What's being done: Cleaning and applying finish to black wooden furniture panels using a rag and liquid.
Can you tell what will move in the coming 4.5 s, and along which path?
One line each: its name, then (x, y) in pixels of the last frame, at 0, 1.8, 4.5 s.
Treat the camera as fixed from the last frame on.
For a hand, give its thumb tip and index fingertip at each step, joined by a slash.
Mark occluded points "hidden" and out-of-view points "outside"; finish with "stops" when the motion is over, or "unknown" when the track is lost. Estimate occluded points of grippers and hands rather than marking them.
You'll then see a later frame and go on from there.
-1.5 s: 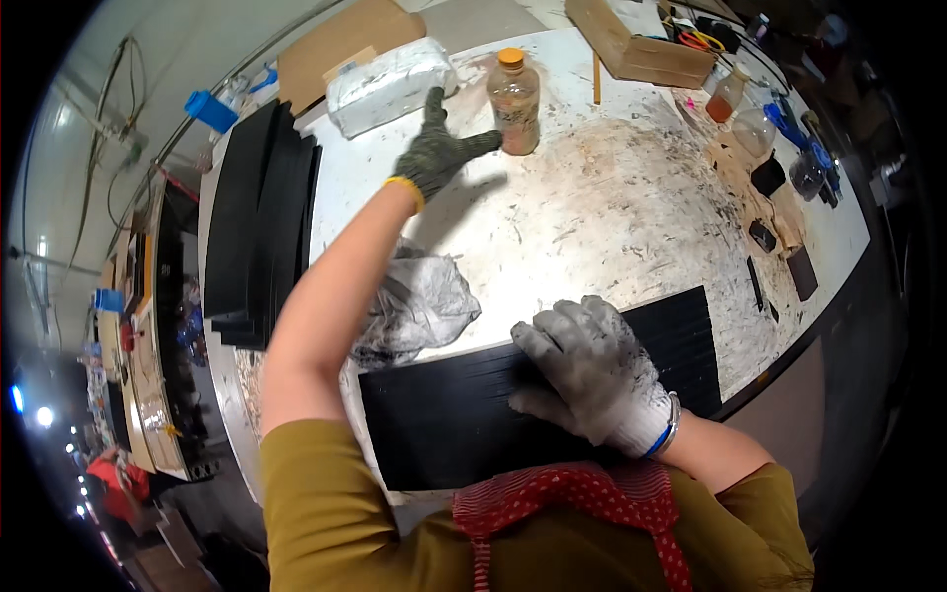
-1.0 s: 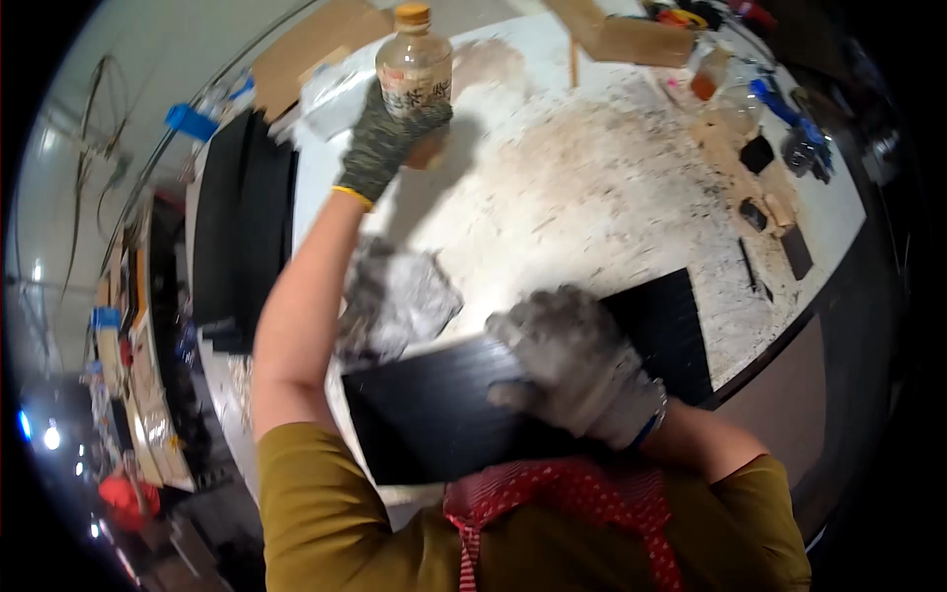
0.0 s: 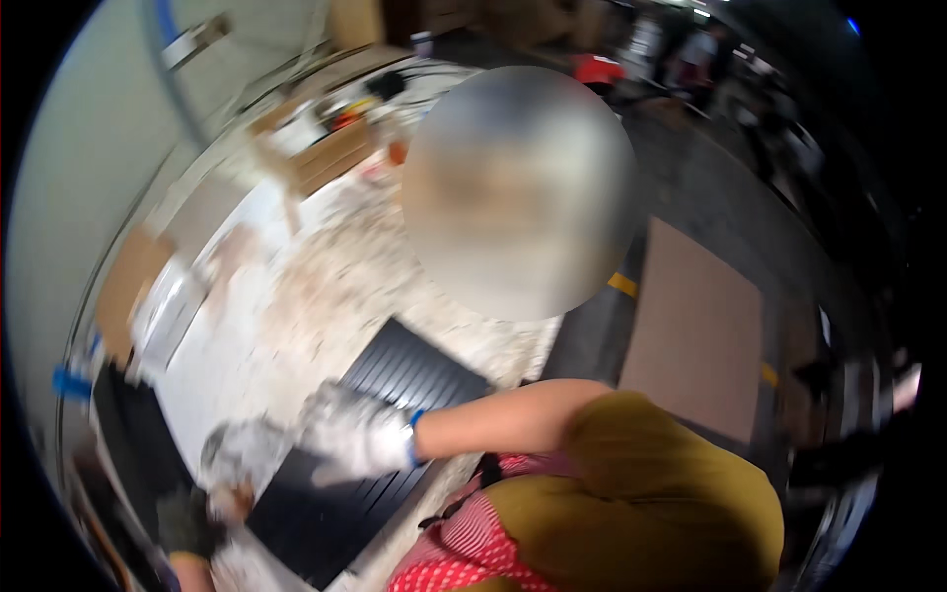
clear plastic bottle with orange cap and label: (222, 506) (166, 361) (186, 365)
stained white rag: (249, 451) (249, 451) (261, 579)
left hand: (217, 525)/(200, 503) (184, 354)/(164, 339) (281, 545)/(268, 536)
right hand: (325, 479)/(301, 430) (344, 466)/(305, 425) (326, 444)/(303, 401)

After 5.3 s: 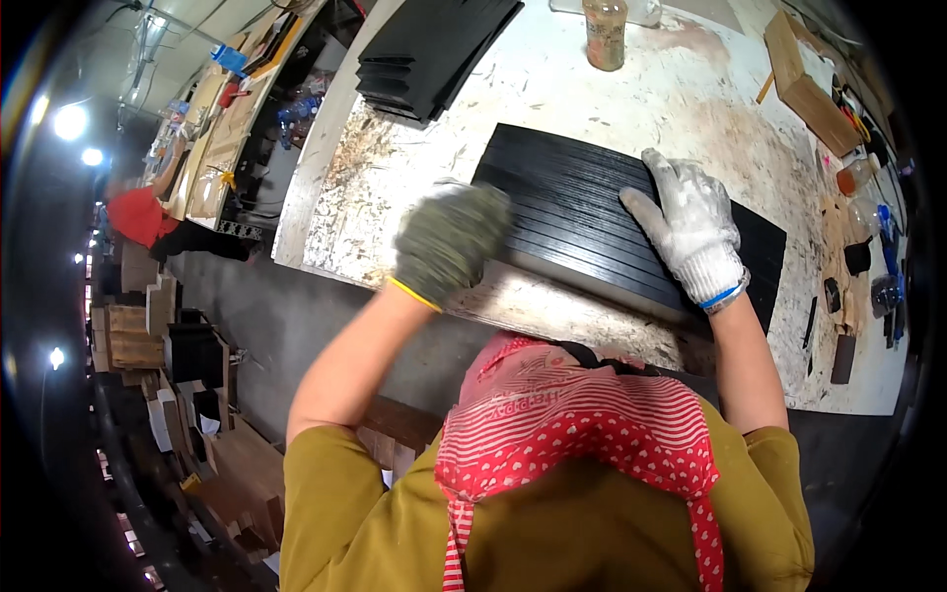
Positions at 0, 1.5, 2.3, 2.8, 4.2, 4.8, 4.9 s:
stained white rag: (441, 200) (444, 185) (451, 159) (483, 119) (458, 224) (419, 130) (501, 112)
left hand: (497, 243)/(507, 211) (489, 131)/(491, 109) (541, 156)/(542, 140) (512, 157)/(531, 131) (519, 128)/(508, 117) (385, 127)/(404, 120) (518, 156)/(516, 143)

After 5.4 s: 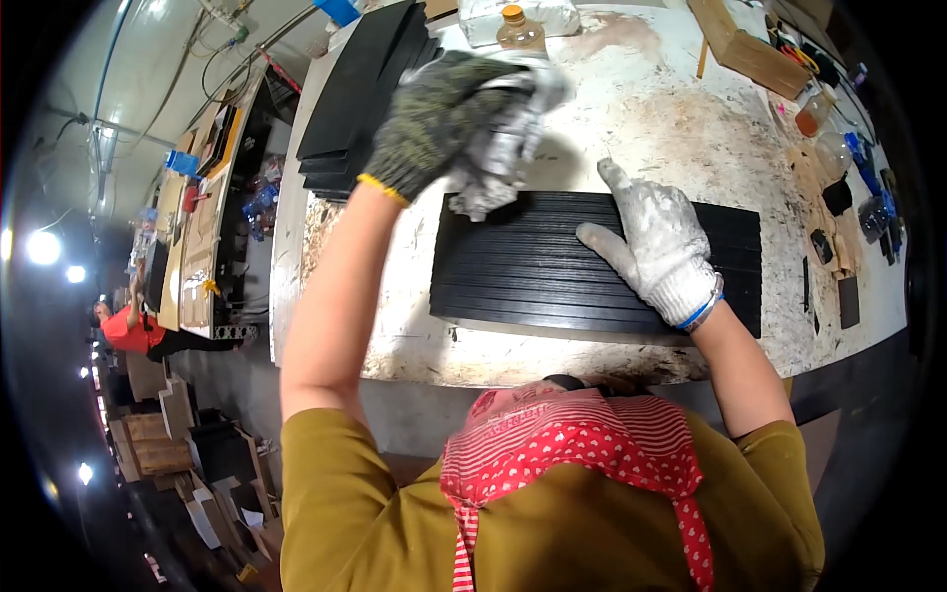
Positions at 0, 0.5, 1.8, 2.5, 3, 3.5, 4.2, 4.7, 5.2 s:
stained white rag: (500, 136) (605, 151) (712, 253) (695, 259) (672, 274) (667, 272) (580, 267) (787, 292) (764, 275)
left hand: (503, 103)/(515, 70) (527, 146)/(519, 123) (523, 199)/(536, 176) (530, 206)/(545, 184) (531, 212)/(522, 194) (512, 207)/(494, 197) (505, 205)/(492, 195) (497, 210)/(493, 190) (624, 232)/(606, 193)
right hand: (593, 230)/(612, 171) (618, 191)/(628, 162) (687, 215)/(663, 236) (621, 247)/(633, 235) (632, 253)/(626, 225) (638, 276)/(640, 264) (606, 258)/(599, 250) (749, 249)/(747, 240) (728, 255)/(725, 241)

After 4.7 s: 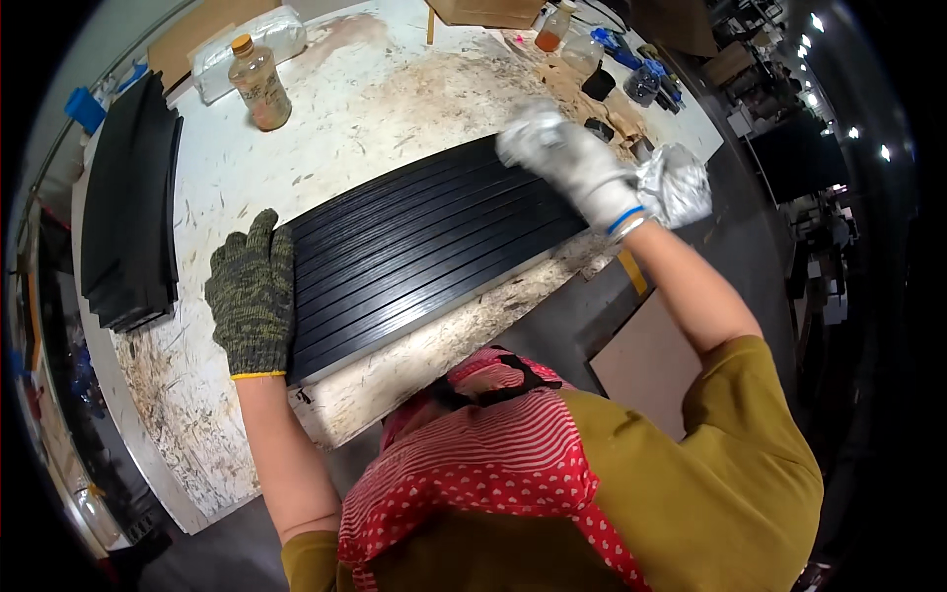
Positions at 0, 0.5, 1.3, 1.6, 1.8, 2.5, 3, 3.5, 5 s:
clear plastic bottle with orange cap and label: (259, 86) (259, 86) (259, 86) (259, 86) (259, 86) (259, 86) (259, 86) (270, 74) (466, 100)
stained white rag: (599, 163) (558, 162) (498, 30) (455, 51) (403, 75) (373, 127) (369, 142) stops
left hand: (281, 246)/(269, 228) (411, 203)/(378, 177) (426, 211)/(387, 184) (432, 217)/(392, 188) (434, 222)/(395, 189) (431, 226)/(399, 188) (440, 227)/(405, 187) (437, 222)/(405, 188) (417, 231)/(374, 202)
right hand: (538, 161)/(532, 155) (521, 173)/(512, 164) outside outside (425, 0)/(422, 16) (387, 82)/(392, 72) (300, 119)/(307, 72) (260, 93)/(274, 69) (486, 126)/(478, 91)

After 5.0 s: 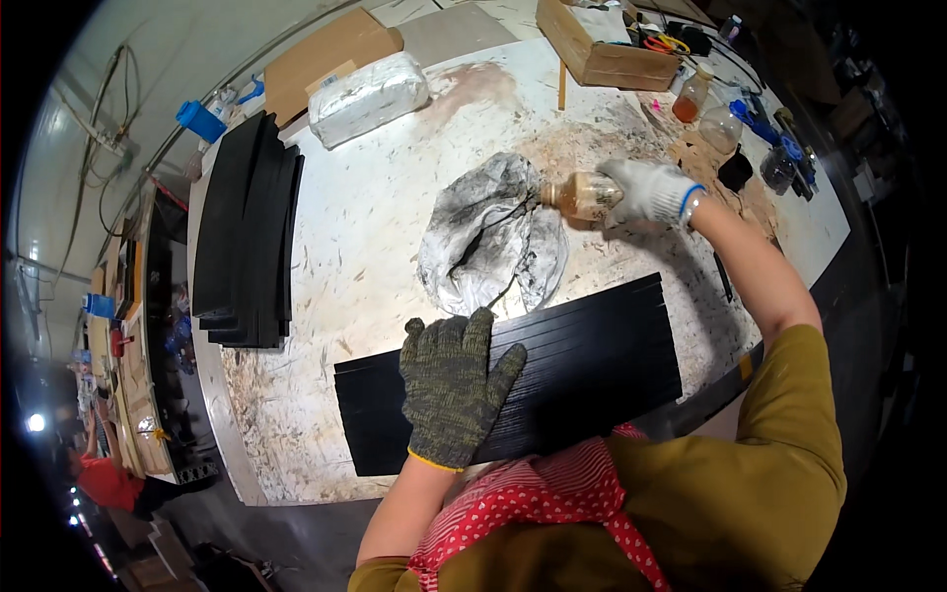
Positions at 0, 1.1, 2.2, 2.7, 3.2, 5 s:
clear plastic bottle with orange cap and label: (595, 197) (642, 132) stops
stained white rag: (493, 240) (483, 239) (636, 356) (598, 387) (661, 370) (737, 365)
left hand: (518, 353)/(482, 315) (523, 356)/(494, 317) (501, 323)/(484, 294) (505, 319)/(486, 294) (439, 334)/(421, 303) (432, 327)/(427, 305)
right hand: (614, 223)/(611, 175) (522, 194)/(532, 199) (616, 330)/(619, 315) (599, 340)/(605, 329) (601, 302)/(590, 288) (727, 266)/(733, 257)

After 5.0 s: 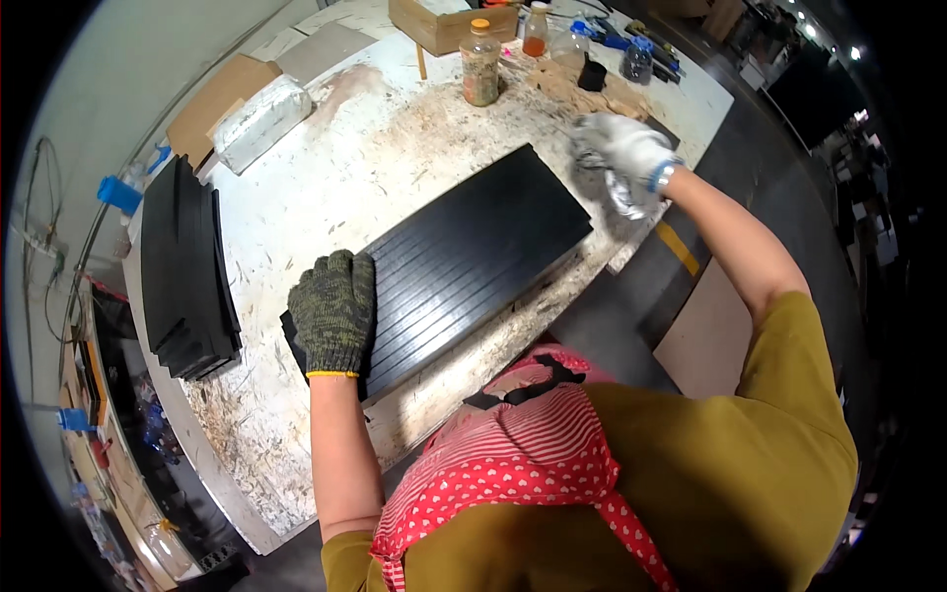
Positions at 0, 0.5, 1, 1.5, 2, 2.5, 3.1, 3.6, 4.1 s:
stained white rag: (610, 163) (519, 182) (531, 140) (540, 162) (521, 198) (540, 204) (545, 171) (488, 157) (585, 146)
left hand: (354, 276)/(344, 262) (395, 274)/(360, 245) (388, 279)/(352, 250) (399, 278)/(355, 241) (400, 281)/(355, 241) (399, 278)/(355, 241) (395, 276)/(354, 240) (391, 281)/(351, 252) (381, 279)/(347, 250)
right hand: (582, 125)/(589, 123) (513, 181)/(509, 165) (513, 156)/(505, 138) (493, 188)/(496, 164) (505, 203)/(498, 181) (509, 208)/(510, 195) (512, 174)/(511, 184) (482, 166)/(496, 166) (589, 210)/(576, 193)

